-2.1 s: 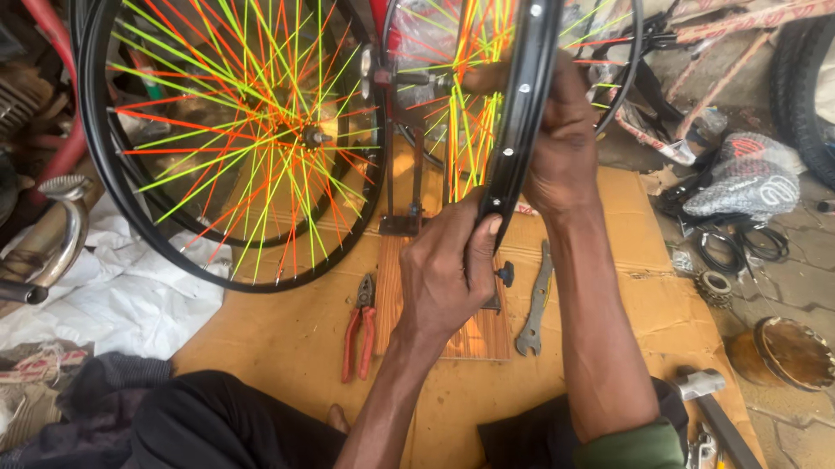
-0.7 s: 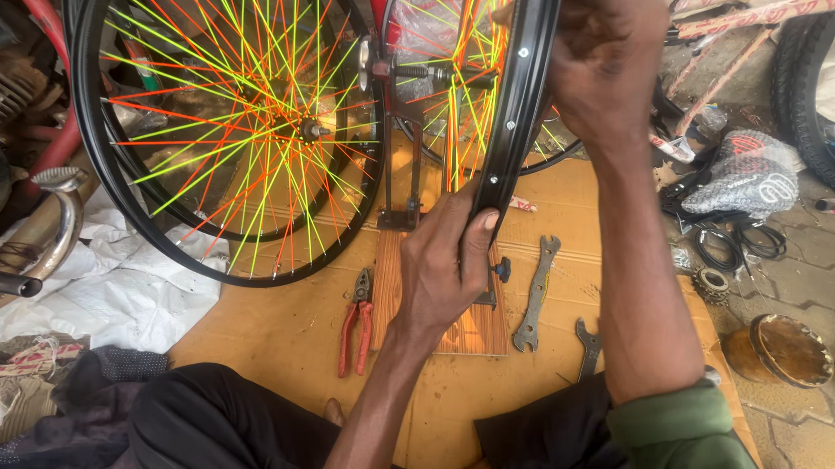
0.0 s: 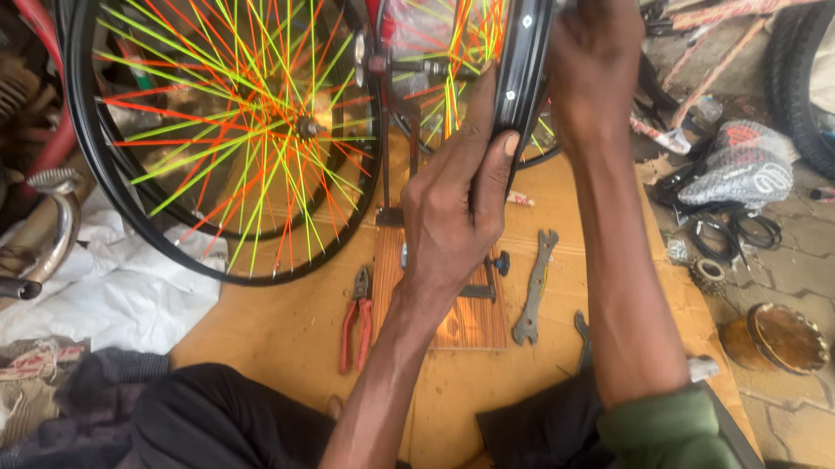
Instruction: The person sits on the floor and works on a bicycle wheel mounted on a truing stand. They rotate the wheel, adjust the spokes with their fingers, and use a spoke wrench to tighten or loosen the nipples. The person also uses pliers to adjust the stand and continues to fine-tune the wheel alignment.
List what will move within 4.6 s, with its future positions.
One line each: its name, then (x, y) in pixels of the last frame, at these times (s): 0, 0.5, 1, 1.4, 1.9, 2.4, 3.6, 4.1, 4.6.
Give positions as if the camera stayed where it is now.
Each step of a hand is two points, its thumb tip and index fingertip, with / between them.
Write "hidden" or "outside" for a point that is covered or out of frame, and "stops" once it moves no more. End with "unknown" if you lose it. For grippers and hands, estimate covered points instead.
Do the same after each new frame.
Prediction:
left hand: (507, 139)/(482, 82) (509, 146)/(487, 79) (507, 154)/(486, 97) (503, 155)/(484, 95) (501, 171)/(490, 114) (499, 171)/(490, 133) (509, 115)/(470, 48) (512, 101)/(491, 37) (520, 98)/(496, 38)
right hand: (532, 11)/outside (535, 23)/(514, 18) (498, 62)/(536, 40) (484, 64)/(541, 77) (518, 80)/(526, 34) (489, 54)/(542, 11) (519, 108)/(536, 68) (513, 75)/(525, 43) (523, 93)/(551, 96)

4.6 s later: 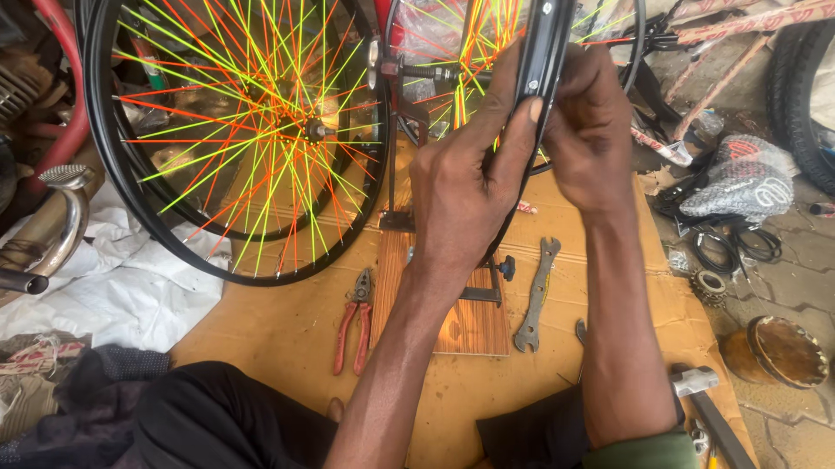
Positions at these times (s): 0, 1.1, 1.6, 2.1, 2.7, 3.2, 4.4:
black bicycle wheel with neon spokes: (519, 78) (511, 81) (509, 83) (510, 85) (512, 81) (513, 78) (503, 139)
left hand: (529, 106)/(507, 47) (502, 183)/(491, 124) (499, 185)/(487, 126) (502, 171)/(491, 116) (495, 185)/(483, 131) (500, 177)/(485, 124) (488, 206)/(480, 164)
right hand: (532, 102)/(559, 105) (520, 93)/(513, 63) (488, 112)/(531, 90) (531, 125)/(539, 99) (542, 88)/(510, 89) (486, 75)/(546, 103) (513, 299)/(524, 300)

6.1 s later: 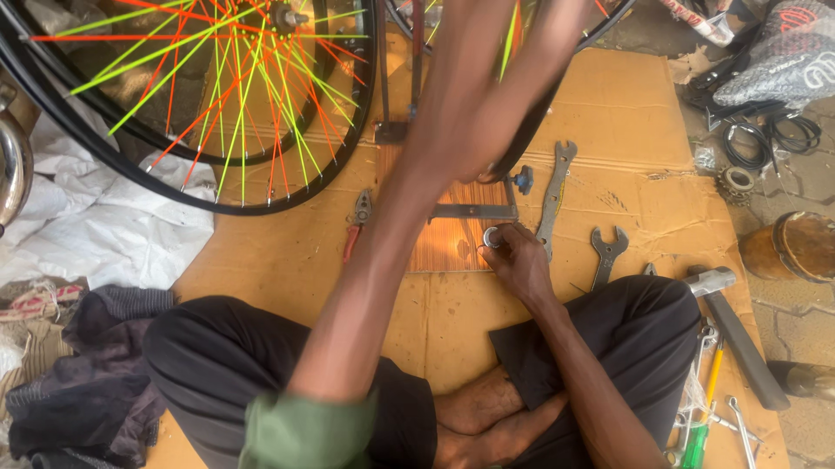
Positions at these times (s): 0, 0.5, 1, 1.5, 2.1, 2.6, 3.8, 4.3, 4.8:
black bicycle wheel with neon spokes: (524, 33) (511, 40) (522, 47) (521, 43) (512, 42) hidden (516, 54) (535, 34) (508, 19)
left hand: (554, 44)/(536, 36) (397, 117)/(431, 129) (471, 25)/(476, 35) (419, 146)/(418, 173) (452, 85)/(439, 53) unknown

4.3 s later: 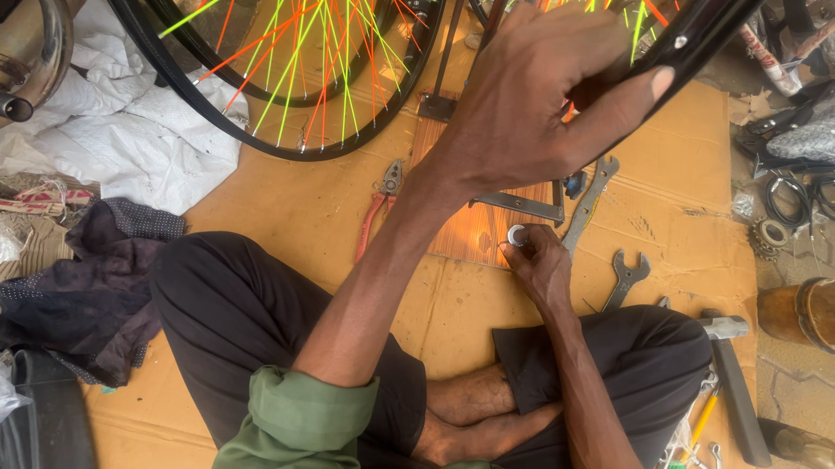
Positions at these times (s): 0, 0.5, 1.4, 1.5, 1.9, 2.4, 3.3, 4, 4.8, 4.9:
black bicycle wheel with neon spokes: (646, 29) (623, 5) outside outside outside outside outside outside outside outside
round silver spoke wrench: (517, 236) (514, 235) (589, 177) (606, 155) (606, 107) hidden hidden hidden hidden hidden
left hand: (666, 80)/(595, 99) outside (564, 94)/(540, 89) (527, 141)/(520, 114) (512, 177)/(506, 161) (532, 162)/(531, 103) (586, 109)/(583, 50) (602, 90)/(594, 20) (596, 96)/(604, 53) (600, 96)/(612, 54)
right hand: (505, 246)/(518, 242) (502, 245)/(517, 240) (567, 190)/(585, 182) (584, 171)/(613, 157) (582, 127)/(647, 83) (602, 43)/outside outside outside outside outside

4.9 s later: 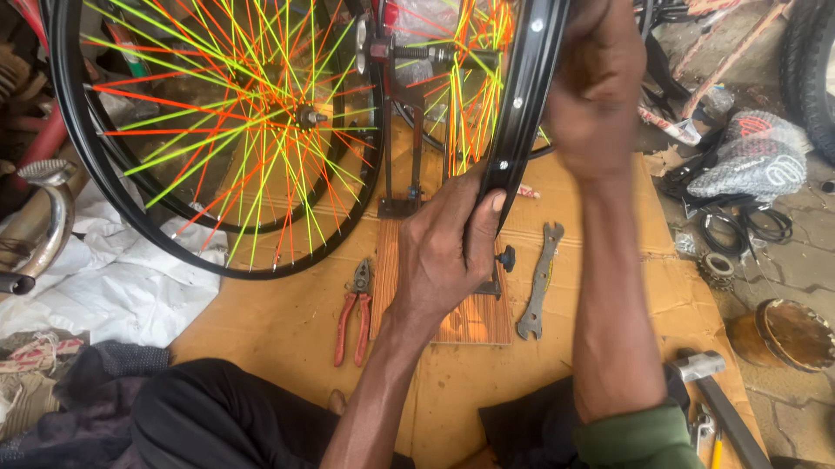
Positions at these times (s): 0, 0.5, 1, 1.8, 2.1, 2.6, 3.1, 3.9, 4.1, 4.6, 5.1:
black bicycle wheel with neon spokes: (504, 60) (503, 81) (502, 61) (503, 62) (502, 62) (504, 60) (501, 61) (505, 63) stops
round silver spoke wrench: hidden hidden hidden hidden hidden hidden hidden (556, 57) (549, 57) (531, 58) (513, 58)
left hand: (496, 192)/(497, 161) (499, 180)/(496, 155) (490, 202)/(485, 171) (494, 197)/(493, 169) (499, 182)/(486, 146) (494, 186)/(490, 168) (504, 172)/(490, 177) (526, 149)/(485, 105) (497, 177)/(488, 142) (499, 189)/(494, 182) (499, 188)/(495, 177)
right hand: (512, 39)/(551, 30) (530, 56)/(550, 31) (546, 67)/(506, 59) (532, 84)/(557, 78) (530, 79)/(548, 45) (558, 50)/(514, 38) (493, 22)/(551, 46) (536, 86)/(568, 35) (524, 61)/(505, 54) (515, 75)/(503, 42) (479, 72)/(538, 40)

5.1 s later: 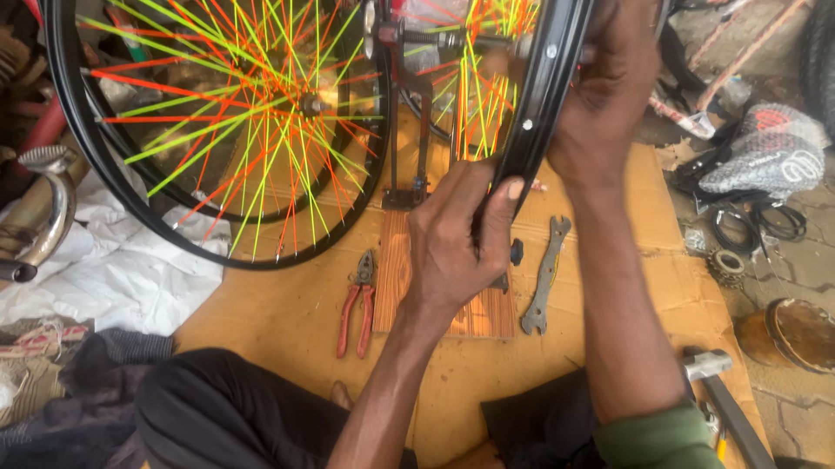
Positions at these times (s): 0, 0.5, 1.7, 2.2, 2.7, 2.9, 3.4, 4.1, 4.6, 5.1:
round silver spoke wrench: (526, 47) hidden hidden (592, 2) hidden hidden hidden hidden hidden hidden
left hand: (508, 182)/(504, 171) (522, 151)/(504, 133) (512, 182)/(498, 188) (527, 166)/(496, 127) (516, 179)/(510, 169) (520, 174)/(515, 168) (518, 179)/(508, 179) (513, 176)/(503, 137) (509, 186)/(499, 192) (508, 184)/(493, 198)
right hand: (490, 62)/(553, 28) (546, 43)/(568, 40) (543, 28)/(564, 26) (574, 34)/outside outside/(546, 9) (565, 34)/outside (567, 34)/(582, 5) (567, 10)/(534, 11) (556, 14)/(582, 19) (513, 44)/(537, 27)

